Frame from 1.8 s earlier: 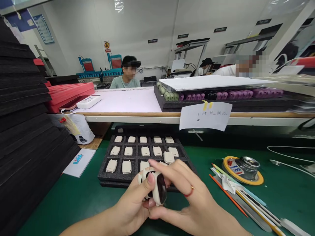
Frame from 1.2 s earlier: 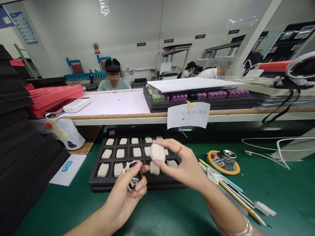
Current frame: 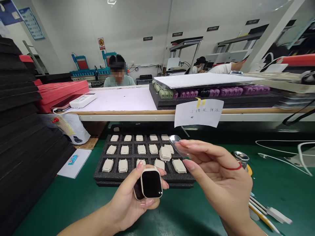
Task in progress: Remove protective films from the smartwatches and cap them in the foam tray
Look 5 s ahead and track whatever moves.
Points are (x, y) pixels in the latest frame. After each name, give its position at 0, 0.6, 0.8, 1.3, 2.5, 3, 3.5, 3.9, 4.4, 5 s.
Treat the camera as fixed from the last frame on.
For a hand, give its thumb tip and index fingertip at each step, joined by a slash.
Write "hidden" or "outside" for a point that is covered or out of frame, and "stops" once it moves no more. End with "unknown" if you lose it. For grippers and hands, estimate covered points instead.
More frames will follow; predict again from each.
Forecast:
cream smartwatch: (165, 153) (165, 153) (165, 153) (165, 153) (165, 153) (165, 153) (165, 153) (165, 153) (165, 153) (147, 144)
cream smartwatch: (152, 184) (148, 181) (156, 188) (170, 147) (166, 150) (166, 150) (166, 150) (166, 150) (166, 150) (149, 141)
cream smartwatch: (139, 187) (138, 188) (141, 180) (141, 172) (151, 181) (151, 183) (150, 181) (153, 186) (167, 148) (153, 138)
clear protective film: (176, 144) (150, 181) hidden hidden hidden hidden hidden hidden hidden hidden
left hand: (144, 158)/(162, 174) (144, 161)/(156, 178) (146, 163)/(157, 180) (156, 168)/(154, 170) (143, 157)/(165, 174) (143, 158)/(162, 179) (143, 160)/(155, 178) (144, 157)/(163, 179) (132, 150)/(137, 166) (167, 203)/(164, 208)
right hand: (187, 157)/(189, 154) (152, 202)/(144, 180) (149, 200)/(147, 168) (166, 156)/(164, 142) (196, 159)/(196, 167) (183, 201)/(160, 194) (156, 199)/(150, 183) (152, 202)/(148, 170) (167, 150)/(165, 141) (150, 148)/(147, 140)

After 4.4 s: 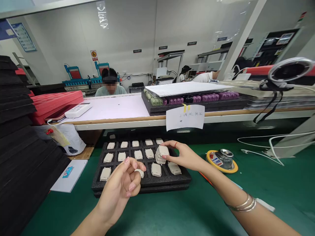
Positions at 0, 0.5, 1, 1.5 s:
cream smartwatch: (160, 159) (145, 149) hidden hidden
cream smartwatch: (161, 155) (145, 146) hidden hidden
cream smartwatch: (163, 151) (149, 144) hidden hidden
left hand: (130, 156)/(136, 170) (165, 202)/(163, 209) (157, 196)/(159, 194) (160, 198)/(161, 195)
right hand: (163, 154)/(161, 146) (147, 153)/(143, 145) (123, 133)/(124, 131) unknown

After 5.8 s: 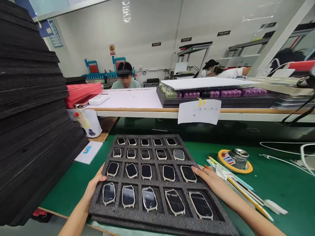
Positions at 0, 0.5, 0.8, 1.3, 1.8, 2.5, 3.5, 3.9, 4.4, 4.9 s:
black foam tray of face-down watches: (150, 227) (151, 198) (153, 180) (153, 180) (153, 180) (153, 180) hidden hidden hidden hidden
black foam tray of face-up watches: (149, 177) (148, 167) (147, 156) (146, 153) stops
stack of cream smartwatches: hidden hidden hidden (135, 163) (149, 166) (157, 149) (165, 156) (164, 156) (160, 157) (164, 164)
left hand: (107, 174)/(109, 161) (112, 158)/(114, 152) (120, 144)/(119, 139) (142, 162)/(138, 166) (155, 167)/(152, 162) (156, 141)/(159, 143) (155, 139)/(165, 144) (177, 170)/(168, 150) (176, 170)/(172, 151) (179, 173)/(180, 157)
right hand: (189, 167)/(191, 175) (186, 153)/(180, 153) (176, 141)/(173, 138) (172, 167)/(173, 165) (185, 169)/(183, 165) (163, 154)/(163, 142) (153, 170)/(161, 125) (157, 168)/(163, 125) (156, 165)/(159, 133) (159, 174)/(152, 136)

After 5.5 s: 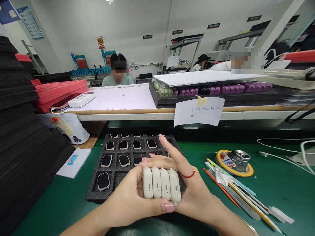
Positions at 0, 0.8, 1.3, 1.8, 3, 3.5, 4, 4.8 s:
stack of cream smartwatches: (161, 184) (158, 186) (154, 186) (158, 194) (153, 194) (149, 187) (148, 182) (151, 187)
small white cloth: hidden hidden hidden hidden hidden (221, 174) (275, 205) (180, 181)
left hand: (177, 207)/(169, 172) (169, 190)/(164, 171) (177, 202)/(166, 170) (172, 202)/(172, 180) (168, 199)/(165, 180) (167, 188)/(159, 174) (165, 188)/(159, 171) (166, 195)/(157, 175)
right hand: (149, 204)/(156, 143) (149, 195)/(157, 143) (150, 202)/(154, 158) (177, 165)/(149, 145) (174, 191)/(149, 149) (228, 168)/(222, 168) (289, 204)/(273, 204) (178, 177)/(176, 176)

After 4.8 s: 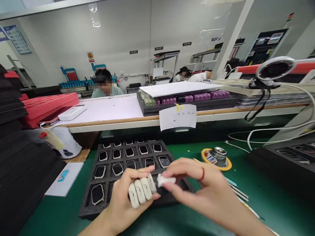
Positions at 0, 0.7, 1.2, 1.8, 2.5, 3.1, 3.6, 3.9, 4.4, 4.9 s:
stack of cream smartwatches: (142, 190) (142, 195) (143, 196) (145, 198) (141, 203) (147, 194) (136, 182) (137, 184) (135, 185) (134, 184)
cream smartwatch: hidden hidden hidden hidden hidden hidden (145, 180) (145, 183) (142, 187) (142, 185)
small white cloth: (166, 180) (157, 189) (156, 188) (156, 182) (182, 186) (203, 189) stops
clear protective film: hidden hidden hidden hidden hidden hidden hidden (143, 176) (134, 158) (141, 184)
left hand: (156, 196)/(147, 178) (155, 201)/(149, 181) (155, 203)/(148, 183) (158, 207)/(149, 188) (161, 217)/(147, 188) (158, 210)/(156, 179) (138, 169)/(148, 170) (136, 171)/(146, 170) (128, 174)/(143, 171) (130, 175)/(144, 171)
right hand: (164, 177)/(162, 176) (151, 187)/(154, 186) (149, 187)/(153, 188) (153, 181)/(160, 184) (168, 168)/(157, 160) (135, 222)/(134, 151) (141, 193)/(133, 166) (149, 171)/(152, 176) (138, 206)/(135, 165) (158, 206)/(140, 199)

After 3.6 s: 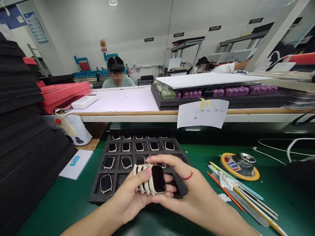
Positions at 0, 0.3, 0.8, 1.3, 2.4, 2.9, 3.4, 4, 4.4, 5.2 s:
stack of cream smartwatches: (149, 180) (150, 182) (150, 185) (148, 183) (136, 170) (146, 179) (148, 181) stops
cream smartwatch: (158, 179) (159, 182) (156, 187) (156, 185) (190, 178) hidden hidden (194, 185) stops
orange plastic stick: (226, 193) (226, 193) (226, 193) (226, 193) (226, 193) (226, 193) (226, 193) (226, 193) (226, 193) (218, 181)
clear protective film: hidden (159, 176) (149, 155) (157, 185) hidden hidden hidden hidden hidden hidden
clear protective film: hidden hidden hidden hidden hidden (148, 178) (150, 181) (183, 147) (150, 181) hidden
left hand: (153, 167)/(161, 169) (150, 169)/(160, 168) (142, 171)/(158, 169) (145, 173)/(158, 170) (138, 156)/(144, 159) (140, 156)/(151, 170) (141, 159)/(154, 169) (143, 161)/(156, 174) (140, 160)/(152, 169) (145, 161)/(155, 169)
right hand: (153, 192)/(147, 163) (167, 172)/(170, 178) (151, 206)/(151, 163) (177, 213)/(157, 203) (192, 184)/(183, 167) (150, 196)/(156, 188) (167, 179)/(173, 175) (200, 154)/(201, 155) (157, 215)/(149, 205) (240, 193)/(231, 193)

